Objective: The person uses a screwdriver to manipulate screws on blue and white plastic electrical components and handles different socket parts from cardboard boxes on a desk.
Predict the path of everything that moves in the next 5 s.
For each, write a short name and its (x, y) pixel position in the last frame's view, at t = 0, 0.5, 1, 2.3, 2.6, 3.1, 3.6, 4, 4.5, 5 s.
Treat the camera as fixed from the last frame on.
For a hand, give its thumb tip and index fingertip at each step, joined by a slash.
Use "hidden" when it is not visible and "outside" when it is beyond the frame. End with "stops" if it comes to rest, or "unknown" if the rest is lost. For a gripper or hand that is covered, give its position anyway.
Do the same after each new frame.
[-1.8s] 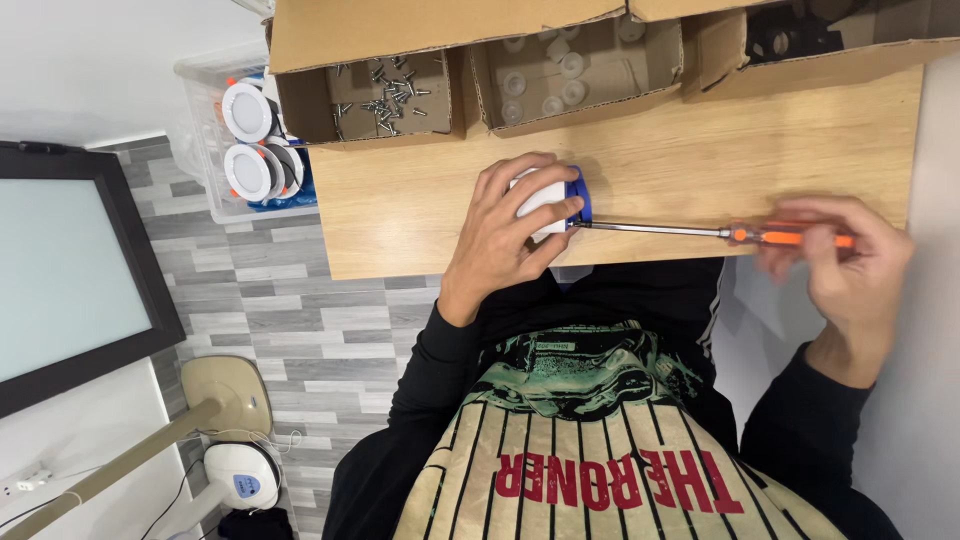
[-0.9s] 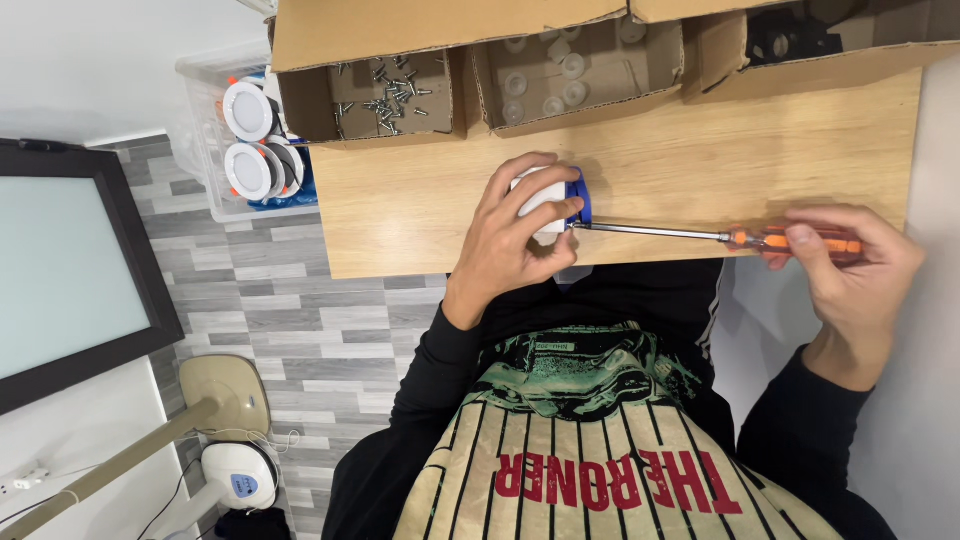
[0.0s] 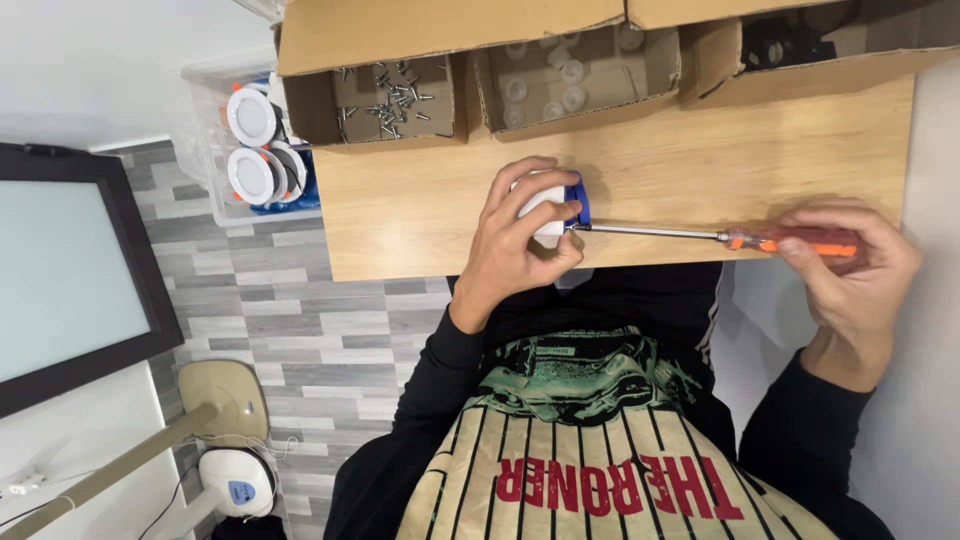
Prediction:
orange-handled screwdriver: (722, 235) (718, 236) (728, 219) (719, 160) (719, 164) (686, 172) (683, 164) (680, 167) stops
blue flip-lid socket with black back: (578, 201) (578, 202) (580, 206) (576, 213) (576, 213) (586, 215) (596, 250) (632, 245) (629, 260) (614, 336)
white square socket housing: (542, 208) (543, 211) (546, 211) (540, 216) (540, 216) (559, 214) (579, 246) (612, 239) (603, 215) (603, 215)
left hand: (567, 224)/(572, 217) (567, 230)/(576, 218) (575, 235)/(575, 227) (448, 170)/(441, 174) (451, 177)/(441, 187) (583, 242)/(605, 184) (615, 277)/(624, 219) (649, 271)/(664, 215) (650, 312)/(644, 245) (627, 390)/(625, 329)
right hand: (777, 236)/(801, 218) (792, 226)/(791, 228) (827, 234)/(815, 213) (815, 188)/(804, 186) (815, 189)/(807, 189) (734, 217)/(756, 190) (736, 212)/(752, 189) (741, 207)/(757, 183) (739, 217)/(760, 197) (636, 288)/(633, 288)

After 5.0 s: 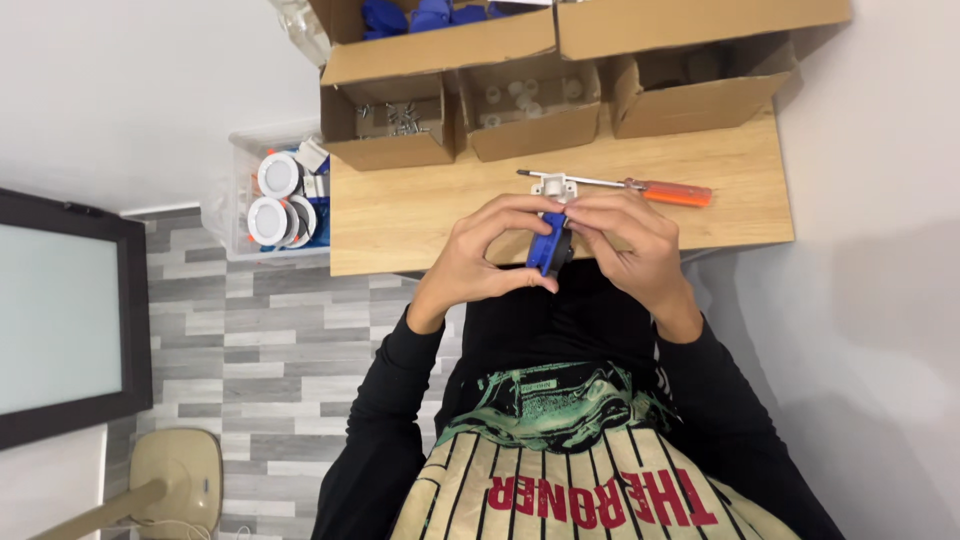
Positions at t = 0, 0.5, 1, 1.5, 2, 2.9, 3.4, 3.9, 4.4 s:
orange-handled screwdriver: (618, 185) (618, 185) (618, 185) (608, 180) (676, 150) outside outside outside outside
blue flip-lid socket with black back: (549, 243) (510, 167) (242, 47) (105, 22) outside outside outside outside outside
thin black gasket: (559, 243) (639, 149) hidden hidden hidden hidden hidden hidden hidden
left hand: (562, 289)/(555, 229) (536, 217)/(493, 152) (301, 157)/(172, 2) (74, 99)/(47, 21) (16, 41)/outside outside outside outside outside
right hand: (568, 217)/(565, 213) (674, 152)/(675, 159) (665, 119)/(670, 118) (575, 170)/(575, 155) (647, 149)/(636, 121) outside outside outside outside

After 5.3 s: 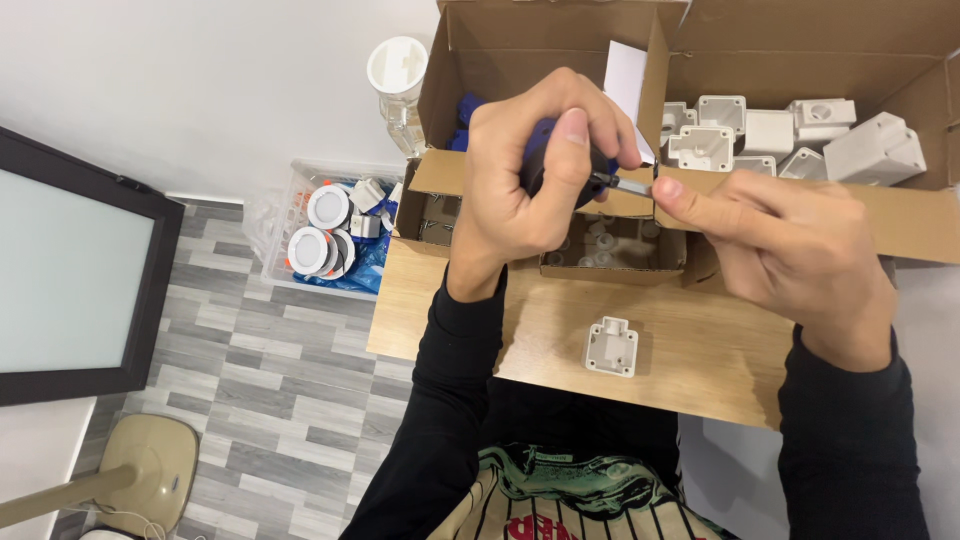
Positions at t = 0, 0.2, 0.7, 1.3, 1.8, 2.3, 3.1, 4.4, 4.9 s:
orange-handled screwdriver: (720, 207) (711, 206) (751, 233) (747, 222) (707, 211) (728, 206) (732, 237) (875, 181) (859, 186)
blue flip-lid socket with black back: (567, 159) (564, 160) (543, 164) (574, 164) (569, 131) (544, 143) (549, 155) (552, 94) (559, 123)
left hand: (584, 110)/(605, 153) (583, 116)/(600, 155) (535, 113)/(573, 144) (579, 113)/(611, 146) (581, 72)/(602, 122) (550, 92)/(577, 127) (561, 104)/(585, 146) (563, 157)/(503, 13) (575, 216)/(543, 50)
right hand: (712, 187)/(664, 191) (687, 202)/(654, 191) (771, 190)/(680, 212) (775, 184)/(664, 193) (673, 195)/(641, 172) (757, 181)/(675, 168) (714, 177)/(632, 203) (836, 159)/(845, 114) (827, 166)/(828, 129)

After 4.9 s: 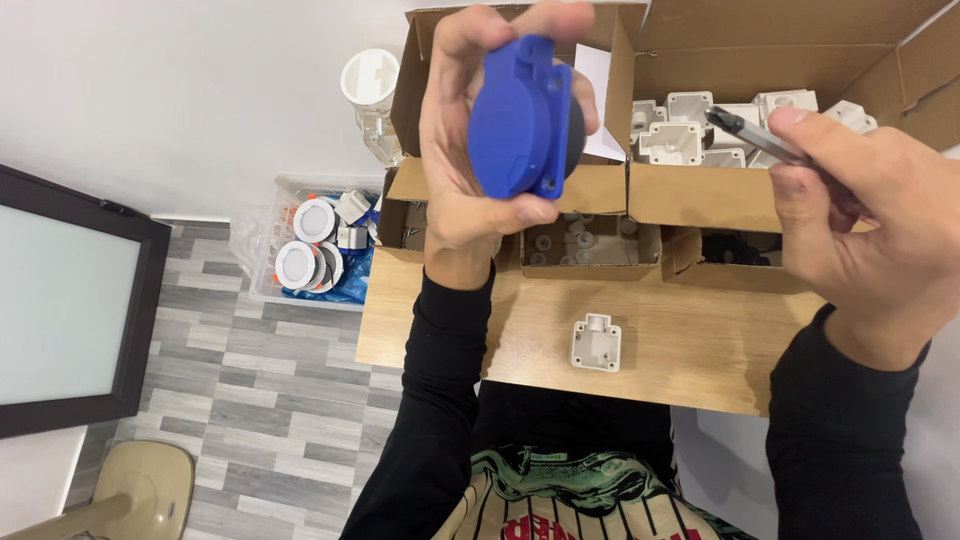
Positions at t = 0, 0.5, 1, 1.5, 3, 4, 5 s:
orange-handled screwdriver: (822, 171) (813, 171) (788, 179) (807, 204) (868, 154) (765, 237) (842, 234)
blue flip-lid socket with black back: (525, 120) (562, 107) (626, 120) (650, 124) (671, 183) (660, 189) (659, 173)
left hand: (547, 210)/(506, 50) (611, 169)/(594, 5) (611, 173)/(677, 54) (625, 90)/(693, 58) (651, 136)/(715, 159) (653, 134)/(725, 147) (679, 231)/(694, 107)
right hand: (791, 154)/(790, 118) (779, 150)/(778, 116) (768, 133)/(749, 123) (709, 174)/(744, 126) (831, 170)/(753, 136) (652, 247)/(719, 160) (743, 224)/(756, 153)

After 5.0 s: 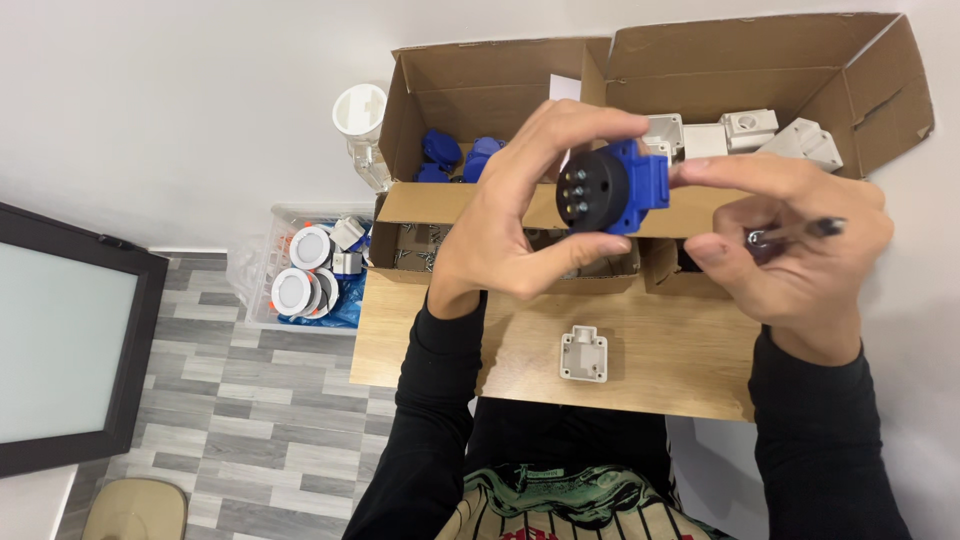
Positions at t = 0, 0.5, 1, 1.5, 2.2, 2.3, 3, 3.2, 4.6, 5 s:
orange-handled screwdriver: (780, 237) (742, 234) (731, 241) (751, 223) (750, 231) stops
blue flip-lid socket with black back: (610, 187) (621, 207) (612, 192) (625, 200) (627, 205) stops
left hand: (633, 239)/(636, 129) (617, 207)/(657, 169) (634, 224)/(637, 139) (646, 239)/(641, 159) (639, 236)/(644, 166) (639, 236)/(644, 166) (641, 241)/(642, 154) (644, 239)/(642, 153) (653, 257)/(644, 153) (652, 260)/(643, 155)
right hand: (693, 232)/(701, 168) (657, 212)/(679, 166) (656, 201)/(663, 186) (667, 207)/(692, 148) (662, 211)/(689, 156) (662, 212)/(689, 157) stops

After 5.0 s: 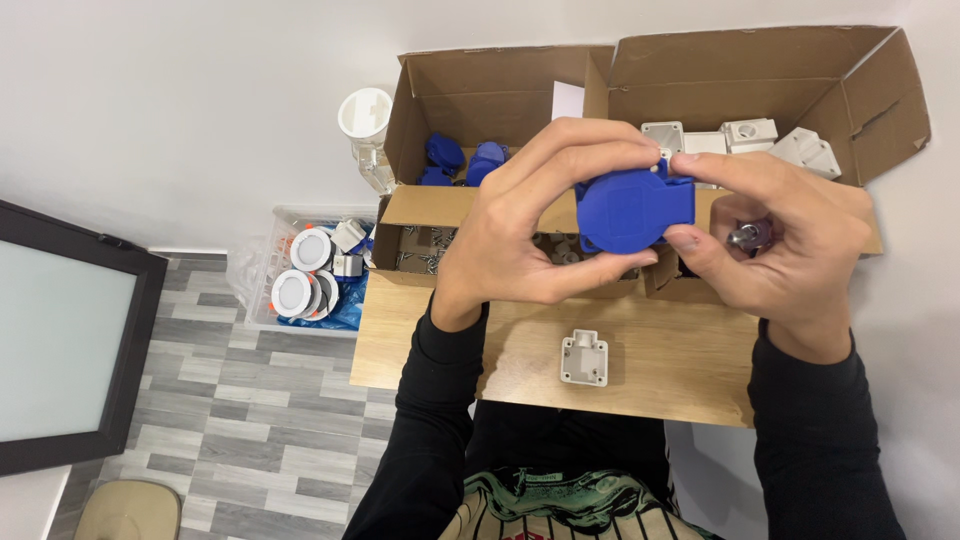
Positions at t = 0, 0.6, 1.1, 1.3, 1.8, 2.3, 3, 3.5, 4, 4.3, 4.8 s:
orange-handled screwdriver: (749, 237) (748, 237) (748, 237) (748, 237) (746, 237) (745, 236) (744, 236) (745, 236) (735, 233) (625, 302) (603, 342)
blue flip-lid socket with black back: (631, 210) (632, 212) (631, 212) (631, 212) (631, 211) (631, 211) (631, 211) (631, 212) (540, 126) (463, 135) (528, 140)
left hand: (658, 261)/(651, 157) (658, 262)/(650, 159) (658, 264)/(650, 161) (658, 264)/(650, 161) (658, 264)/(650, 161) (659, 262)/(650, 160) (658, 262)/(650, 159) (658, 264)/(650, 161) (568, 160)/(543, 81) (489, 143)/(457, 122) (500, 120)/(481, 88)
right hand: (668, 221)/(689, 162) (669, 219)/(689, 164) (666, 218)/(686, 165) (668, 220)/(688, 165) (667, 217)/(686, 165) (668, 217)/(687, 166) (666, 218)/(686, 165) (668, 218)/(687, 166) (654, 208)/(674, 162) (570, 327)/(553, 293) (571, 397)/(559, 339)

